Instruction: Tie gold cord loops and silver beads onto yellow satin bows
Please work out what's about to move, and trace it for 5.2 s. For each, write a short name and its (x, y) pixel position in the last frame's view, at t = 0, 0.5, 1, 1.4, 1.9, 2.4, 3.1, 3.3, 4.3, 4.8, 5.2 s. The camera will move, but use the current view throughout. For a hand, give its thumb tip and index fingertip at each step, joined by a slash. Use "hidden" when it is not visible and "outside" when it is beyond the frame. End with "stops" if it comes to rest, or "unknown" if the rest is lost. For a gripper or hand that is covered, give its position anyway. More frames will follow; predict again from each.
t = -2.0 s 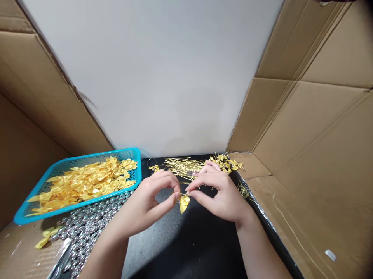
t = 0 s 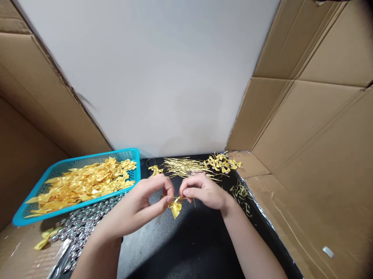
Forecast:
yellow satin bow with gold cord and silver bead: (176, 208) (173, 210) (173, 204) (176, 204) (184, 204) (184, 213) (178, 205) (181, 205) (177, 206) (182, 201) (180, 203)
left hand: (170, 195)/(168, 205) (169, 196)/(165, 208) (168, 194)/(165, 206) (170, 196)/(167, 207) (180, 199)/(178, 207) (186, 200)/(182, 213) (184, 191)/(184, 202) (184, 195)/(185, 201) stops
right hand: (182, 195)/(182, 203) (184, 201)/(182, 212) (185, 195)/(171, 188) (189, 179)/(180, 161) (196, 177)/(191, 167) (187, 179)/(180, 172) (189, 189)/(187, 196) (189, 189)/(186, 196) (188, 186)/(187, 196) (189, 187)/(190, 192) (188, 188)/(183, 194)

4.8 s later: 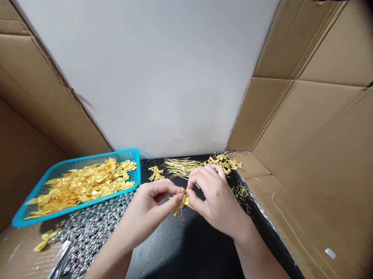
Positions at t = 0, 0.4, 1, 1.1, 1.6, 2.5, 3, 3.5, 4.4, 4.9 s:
yellow satin bow with gold cord and silver bead: (183, 201) (181, 204) (185, 201) (183, 201) (180, 186) (184, 195) (181, 199) (180, 195) (180, 216) (182, 209)
left hand: (184, 195)/(184, 203) (186, 195)/(185, 204) (186, 192)/(184, 202) (186, 192)/(184, 202) (184, 180)/(185, 185) (180, 187)/(182, 192) (176, 193)/(180, 194) (172, 195)/(176, 195) (176, 203)/(172, 216) (177, 200)/(177, 207)
right hand: (191, 187)/(191, 193) (189, 189)/(184, 194) (194, 185)/(191, 189) (192, 189)/(188, 193) (184, 177)/(183, 183) (192, 183)/(187, 187) (185, 188)/(180, 192) (188, 186)/(184, 190) (183, 198)/(180, 206) (184, 196)/(184, 202)

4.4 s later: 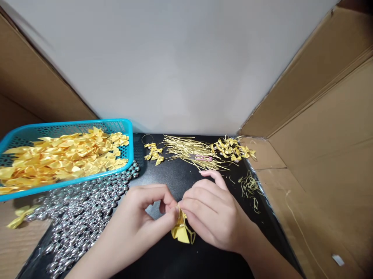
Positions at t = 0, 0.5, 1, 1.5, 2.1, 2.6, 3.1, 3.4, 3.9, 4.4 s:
yellow satin bow with gold cord and silver bead: (181, 228) (184, 217) (187, 215) (186, 214) (183, 212) (188, 203) (187, 206) (184, 208) (188, 203) (183, 242)
left hand: (176, 205)/(170, 224) (177, 203)/(178, 214) (173, 203)/(180, 206) (178, 203)/(178, 218) (174, 202)/(171, 218) (174, 198)/(173, 212) (178, 192)/(177, 201) (179, 199)/(182, 206) (167, 188)/(169, 191) (182, 239)/(183, 252)
right hand: (187, 205)/(182, 212) (189, 199)/(188, 207) (194, 193)/(190, 202) (192, 195)/(191, 203) (201, 184)/(196, 190) (187, 202)/(183, 200) (190, 203)/(187, 195) (187, 203)/(184, 193) (190, 198)/(186, 191) (183, 238)/(181, 229)

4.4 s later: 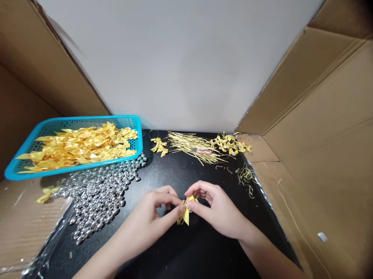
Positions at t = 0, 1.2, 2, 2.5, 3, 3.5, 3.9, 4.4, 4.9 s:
yellow satin bow with gold cord and silver bead: (187, 208) (190, 208) (188, 210) (191, 211) (191, 214) (191, 212) (190, 217) (190, 210) (192, 214)
left hand: (186, 206)/(187, 217) (186, 204)/(183, 212) (189, 216)/(183, 209) (188, 221)/(187, 216) (187, 219)/(187, 216) (187, 218)/(188, 218) (186, 214)/(185, 221) (184, 211)/(182, 220) (187, 214)/(186, 221)
right hand: (187, 205)/(185, 199) (190, 224)/(197, 200) (200, 205)/(205, 205) (193, 218)/(190, 216) (191, 216)/(190, 219) (193, 212)/(192, 218) (193, 212)/(192, 213) (202, 206)/(199, 209) (190, 213)/(190, 216)

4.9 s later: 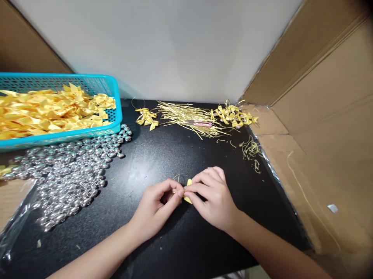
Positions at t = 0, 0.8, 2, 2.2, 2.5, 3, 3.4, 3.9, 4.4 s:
right hand: (186, 191)/(186, 194) (191, 191)/(198, 199) (190, 188)/(191, 197) (188, 188)/(191, 199) (194, 185)/(199, 197) (183, 196)/(184, 193) (189, 188)/(188, 197) (191, 188)/(190, 197) (200, 184)/(195, 191)

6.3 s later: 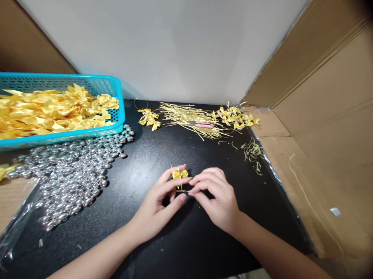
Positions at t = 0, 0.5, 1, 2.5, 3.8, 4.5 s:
yellow satin bow with gold cord and silver bead: (180, 176) (182, 178) (186, 181) (185, 182) (185, 178) (182, 178)
left hand: (184, 195)/(193, 181) (185, 194)/(193, 193) (187, 201)/(199, 190) (188, 201)/(199, 196) (186, 197)/(194, 201) (184, 192)/(196, 189)
right hand: (192, 187)/(193, 196) (194, 193)/(190, 193) (191, 187)/(183, 189) (192, 189)/(191, 194) (191, 190)/(189, 194) (200, 177)/(201, 182)

